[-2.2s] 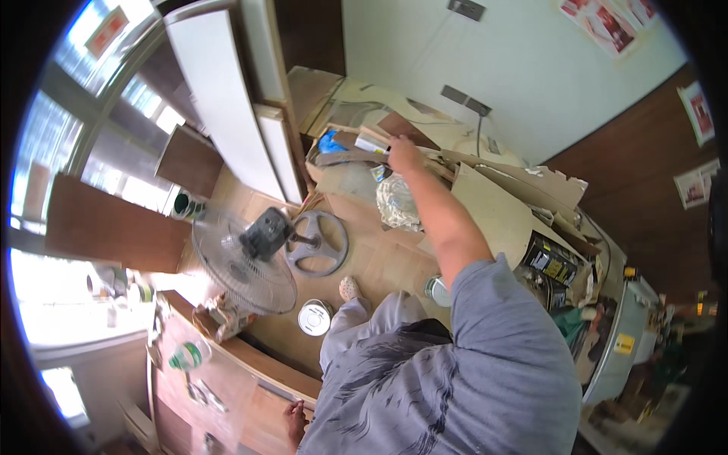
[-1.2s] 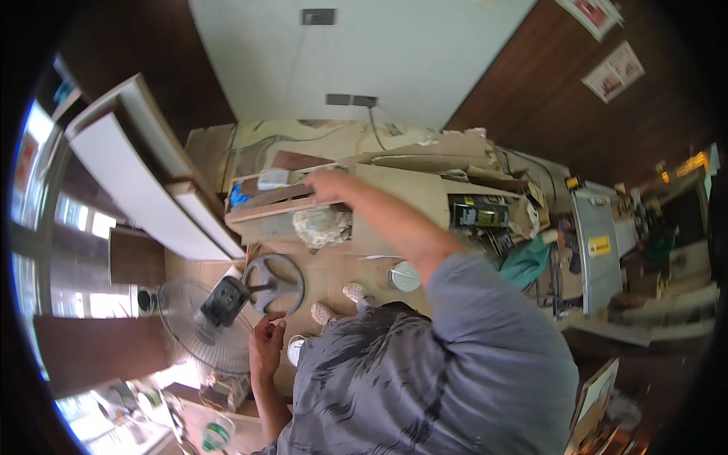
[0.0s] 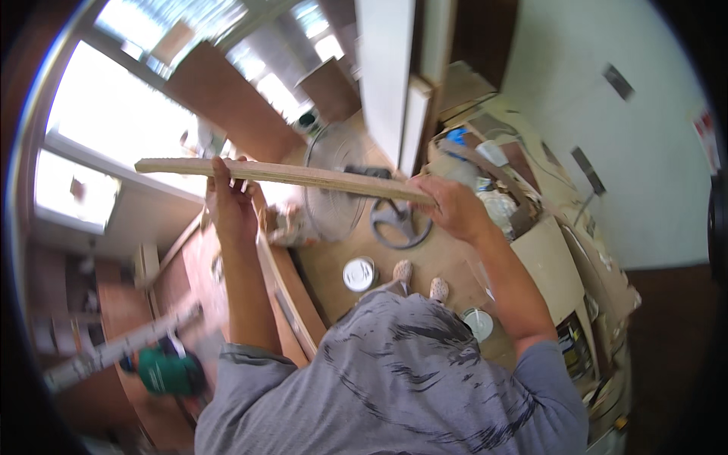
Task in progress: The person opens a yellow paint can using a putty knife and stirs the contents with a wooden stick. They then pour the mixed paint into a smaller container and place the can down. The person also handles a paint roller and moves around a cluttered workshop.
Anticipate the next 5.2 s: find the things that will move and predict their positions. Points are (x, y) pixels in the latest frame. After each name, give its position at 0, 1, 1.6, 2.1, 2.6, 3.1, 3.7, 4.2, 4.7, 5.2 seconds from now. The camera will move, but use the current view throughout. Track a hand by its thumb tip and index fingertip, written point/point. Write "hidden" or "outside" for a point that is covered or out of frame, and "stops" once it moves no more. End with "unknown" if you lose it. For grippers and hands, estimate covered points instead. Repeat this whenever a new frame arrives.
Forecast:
long wooden stick: (296, 176) (338, 255) (329, 220) (306, 171) (327, 142) (333, 129) stops
left hand: (213, 162)/(225, 160) (276, 376)/(280, 371) (243, 295)/(242, 301) (235, 209)/(231, 219) (271, 116)/(269, 120) (307, 125)/(307, 127) (308, 129)/(306, 133) (305, 136)/(310, 132) (313, 128)/(310, 128) (302, 123)/(299, 129)
right hand: (413, 210)/(415, 185) (364, 287)/(368, 279) (341, 245)/(347, 242) (307, 186)/(314, 188) (325, 154)/(331, 156) (329, 132)/(333, 133) (330, 125)/(334, 125) stops

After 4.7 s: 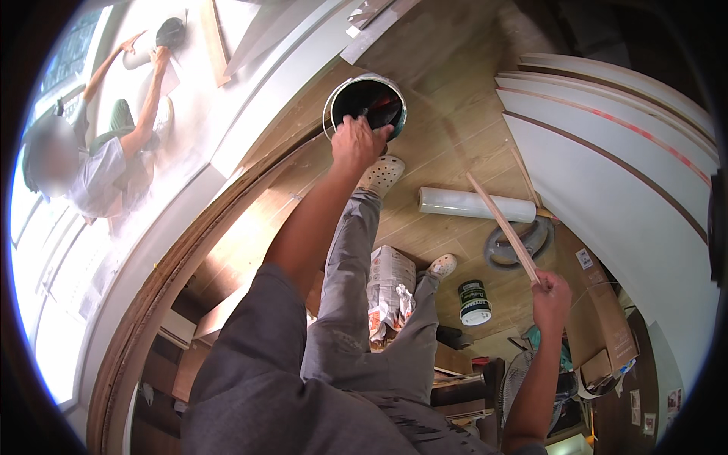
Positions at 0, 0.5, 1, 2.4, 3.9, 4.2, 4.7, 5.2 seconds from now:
long wooden stick: (507, 230) (510, 237) (485, 345) (477, 408) (513, 412) (515, 410) stops
putty knife with yellow-black handle: (363, 115) (356, 119) (461, 395) (516, 422) (523, 425) (523, 422) (530, 416) (530, 419)
left hand: (380, 134)/(362, 124) (344, 132)/(335, 144) (411, 387)/(422, 370) (512, 415)/(512, 413) (522, 420)/(523, 418) (523, 417)/(524, 415) (531, 412)/(531, 410) (530, 416)/(530, 414)
right hand: (538, 285)/(541, 273) (529, 284)/(532, 274) (461, 366)/(465, 357) (454, 410)/(452, 405) (505, 410)/(504, 408) (509, 407)/(508, 406) (516, 406)/(516, 404) (516, 407)/(515, 406)

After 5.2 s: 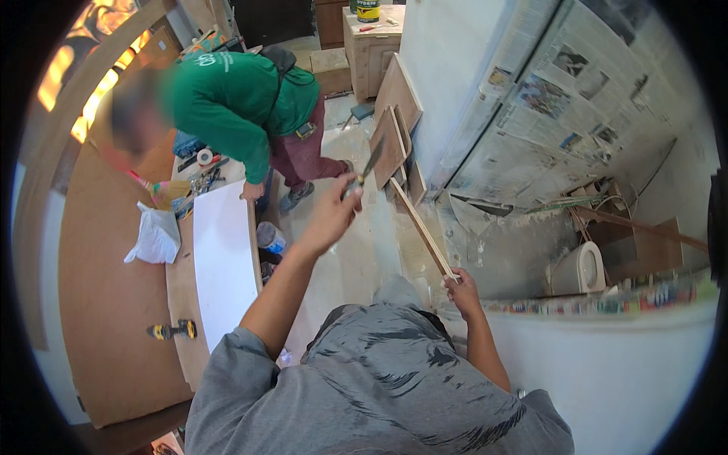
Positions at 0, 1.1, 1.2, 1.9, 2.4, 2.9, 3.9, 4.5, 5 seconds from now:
long wooden stick: (423, 230) (397, 10) (397, 11) (394, 18) (385, 28) stops
putty knife with yellow-black handle: (365, 172) (306, 11) (311, 6) outside (330, 8) (333, 2) (340, 6) (331, 16) (320, 33)
left hand: (360, 190)/(360, 178) (306, 12)/(308, 15) (309, 7)/(311, 10) outside (325, 6)/(324, 10) outside (345, 1)/(352, 2) (345, 11)/(345, 12) (339, 22)/(338, 20)
right hand: (445, 278)/(448, 271) (387, 23)/(391, 23) (387, 21)/(391, 21) (375, 25)/(378, 26) (333, 5)/(334, 9) outside/(335, 1) (341, 8)/(348, 3) (331, 16)/(339, 12) (314, 34)/(323, 33)

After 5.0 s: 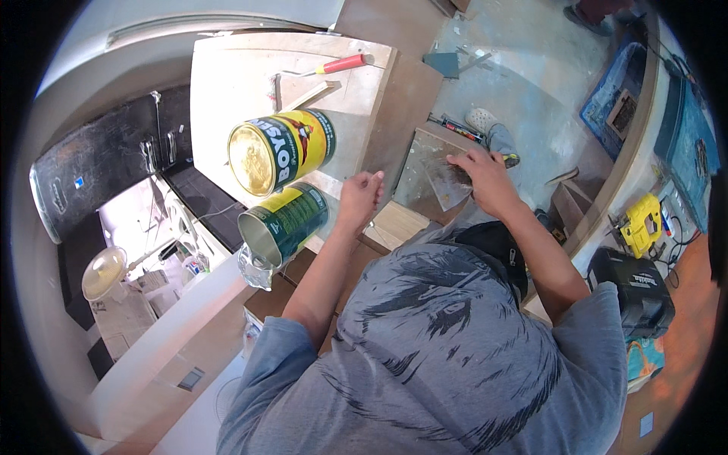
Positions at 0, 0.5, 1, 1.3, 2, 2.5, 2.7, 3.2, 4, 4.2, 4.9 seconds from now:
putty knife with yellow-black handle: (460, 171) (470, 158) (437, 146) (416, 127) (321, 153) (318, 154) (331, 164) (348, 152) (364, 138) (359, 156) (354, 174)
yellow paint can with gold lid: (281, 151) (281, 151) (286, 150) (292, 158) stops
left hand: (384, 176)/(380, 188) (305, 164)/(311, 183) (240, 129)/(248, 138) (245, 144)/(258, 171) (252, 152)/(265, 147) stops
right hand: (476, 178)/(454, 160) (466, 167)/(467, 157) (426, 151)/(425, 137) (408, 138)/(416, 90) (307, 151)/(299, 128) (306, 159)/(308, 143) (318, 167)/(322, 155) (331, 158)/(338, 140) (348, 144)/(355, 129) (345, 160)/(347, 144) (336, 178)/(340, 164)

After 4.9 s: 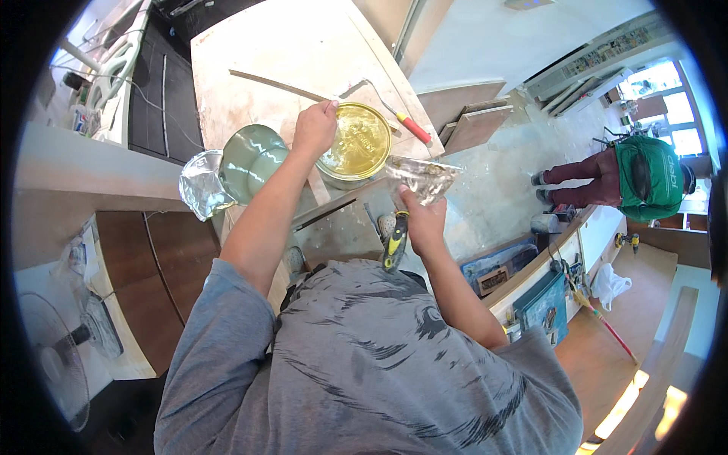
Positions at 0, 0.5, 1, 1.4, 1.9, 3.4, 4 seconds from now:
putty knife with yellow-black handle: (414, 197) (419, 191) (425, 179) (426, 170) (417, 175) (422, 167) (423, 158)
left hand: (333, 103)/(333, 110) (315, 127)/(320, 135) (324, 109)/(333, 115) (312, 121)/(323, 126) (308, 137)/(322, 137) (326, 106)/(339, 114) (311, 125)/(323, 126)
right hand: (402, 188)/(404, 183) (411, 181)/(412, 176) (415, 172)/(422, 156) (416, 166)/(418, 157) (412, 165)/(411, 165) (415, 161)/(413, 155) (416, 153)/(419, 142)

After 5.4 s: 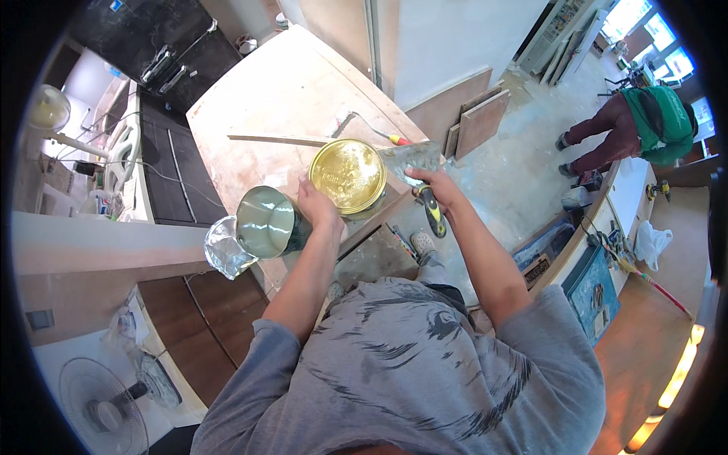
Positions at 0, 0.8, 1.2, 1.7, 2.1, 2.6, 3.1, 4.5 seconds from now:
putty knife with yellow-black handle: (416, 174) (411, 176) (405, 196) (409, 184) (411, 182) (418, 180) (414, 175) (436, 171)
left hand: (303, 175)/(319, 170) (304, 164)/(321, 167) (303, 153)/(319, 151) (298, 164)/(314, 162) (306, 151)/(321, 154) (309, 142)/(320, 143) (316, 141)/(329, 140) (324, 262)/(325, 277)
right hand: (409, 172)/(408, 169) (402, 175)/(403, 168) (398, 200)/(404, 189) (401, 182)/(407, 176) (402, 175)/(407, 169) (406, 180)/(414, 163) (406, 174)/(404, 169) (428, 193)/(429, 185)

